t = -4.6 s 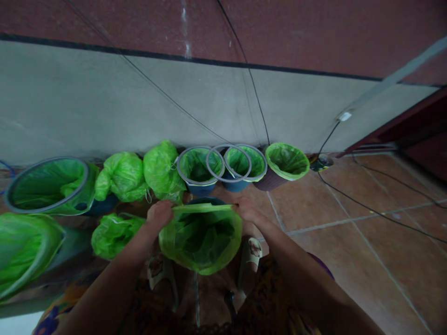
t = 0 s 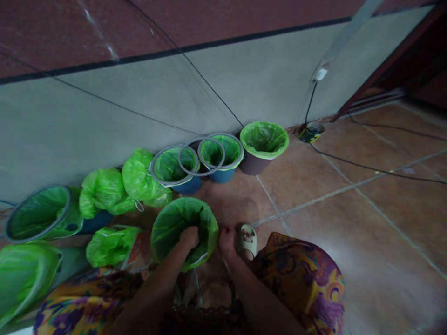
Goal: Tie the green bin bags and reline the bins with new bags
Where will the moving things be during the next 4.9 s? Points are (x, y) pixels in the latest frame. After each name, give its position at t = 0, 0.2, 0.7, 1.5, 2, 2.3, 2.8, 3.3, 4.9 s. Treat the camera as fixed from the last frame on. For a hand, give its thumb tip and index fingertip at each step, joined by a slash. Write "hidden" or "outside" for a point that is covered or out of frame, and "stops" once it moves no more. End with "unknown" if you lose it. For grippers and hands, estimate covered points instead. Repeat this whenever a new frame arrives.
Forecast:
green bin bag: (184, 233) (183, 232) (180, 234) (178, 233) (179, 233) (182, 226) (186, 215) stops
blue plastic bin: (184, 238) (184, 238) (182, 238) (179, 239) (180, 238) (182, 231) (186, 221) stops
right hand: (224, 228)/(220, 227) (217, 220)/(218, 215) (210, 234)/(209, 228) (212, 221)/(210, 223) unknown

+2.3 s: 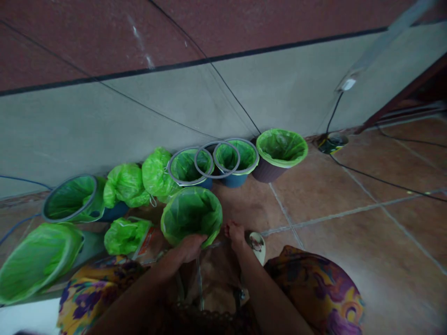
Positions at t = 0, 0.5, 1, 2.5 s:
green bin bag: (192, 225) (197, 214) stops
blue plastic bin: (193, 230) (197, 220) stops

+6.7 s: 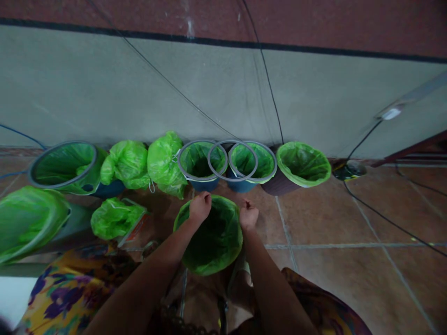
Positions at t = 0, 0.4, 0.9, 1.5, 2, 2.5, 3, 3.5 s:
grey bin rim ring: (233, 160) (233, 160) (233, 160) (233, 160) (231, 160) (213, 218) (213, 226) (213, 223)
right hand: (244, 203)/(241, 201) (230, 205)/(230, 203) (247, 202)/(245, 202) (230, 213)/(232, 207) (235, 168)/(233, 174) (243, 230)/(244, 235) (240, 226)/(245, 231) (240, 221)/(243, 225)

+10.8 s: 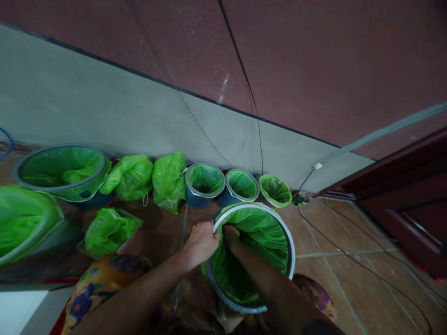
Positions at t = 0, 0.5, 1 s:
green bin bag: (250, 255) (250, 250) (235, 240)
blue plastic bin: (248, 261) (249, 255) (235, 245)
grey bin rim ring: (251, 257) (252, 251) (237, 241)
left hand: (216, 231)/(215, 234) (215, 231)/(215, 234) (208, 223)/(206, 225)

